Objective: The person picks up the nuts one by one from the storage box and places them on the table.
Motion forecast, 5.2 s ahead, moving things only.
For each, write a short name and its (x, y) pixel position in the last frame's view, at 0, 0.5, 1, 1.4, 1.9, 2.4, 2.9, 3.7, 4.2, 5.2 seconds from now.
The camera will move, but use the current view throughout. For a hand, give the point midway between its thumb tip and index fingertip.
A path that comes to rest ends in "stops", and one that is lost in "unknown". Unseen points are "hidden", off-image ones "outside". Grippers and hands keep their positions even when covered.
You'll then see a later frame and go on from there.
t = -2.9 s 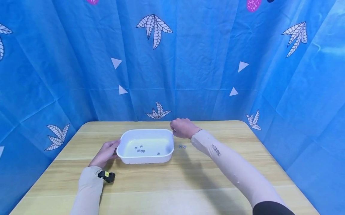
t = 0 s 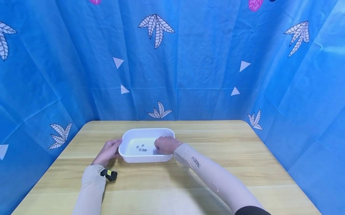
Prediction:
right hand: (154, 152) (155, 153) (155, 153) (156, 153) (157, 152) (157, 152) (158, 151) (161, 150) (163, 150) (164, 147)

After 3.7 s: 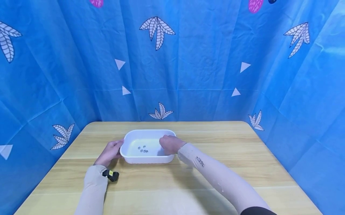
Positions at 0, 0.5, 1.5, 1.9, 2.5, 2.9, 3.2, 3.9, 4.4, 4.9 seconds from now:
right hand: (162, 151) (164, 150) (165, 147) (167, 145) (174, 143) (179, 143) (181, 144) (188, 144) (191, 146) (193, 146)

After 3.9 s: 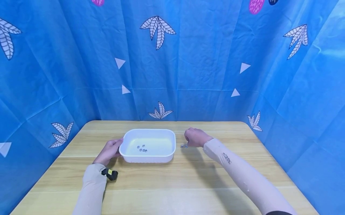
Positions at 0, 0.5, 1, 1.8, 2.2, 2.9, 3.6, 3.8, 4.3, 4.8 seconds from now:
right hand: (187, 144) (190, 146) (192, 146) (188, 148) (186, 147) (186, 148) (188, 144) (189, 142) (186, 137) (181, 136)

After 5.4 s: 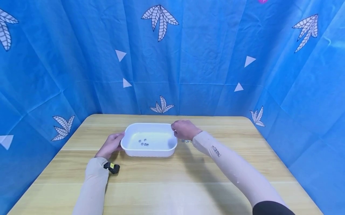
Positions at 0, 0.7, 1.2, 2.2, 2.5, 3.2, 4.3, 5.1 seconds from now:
right hand: (174, 133) (164, 135) (156, 136) (145, 142) (142, 145) (144, 146) (145, 148) (153, 146)

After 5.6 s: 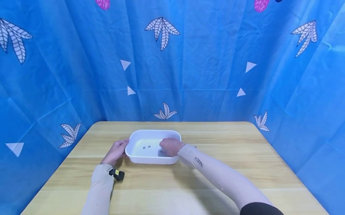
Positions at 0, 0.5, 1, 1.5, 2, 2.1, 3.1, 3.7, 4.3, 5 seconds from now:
right hand: (161, 151) (166, 148) (168, 147) (170, 144) (175, 140) (176, 140) (189, 139) (192, 141) (192, 146) (195, 146)

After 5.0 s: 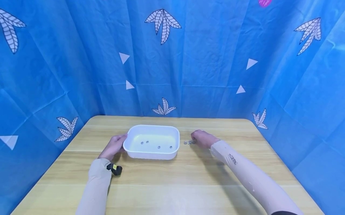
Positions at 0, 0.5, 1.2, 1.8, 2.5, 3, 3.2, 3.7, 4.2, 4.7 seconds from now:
right hand: (193, 143) (193, 143) (194, 143) (194, 143) (193, 142) (187, 125) (184, 121) (180, 123) (174, 127) (165, 134)

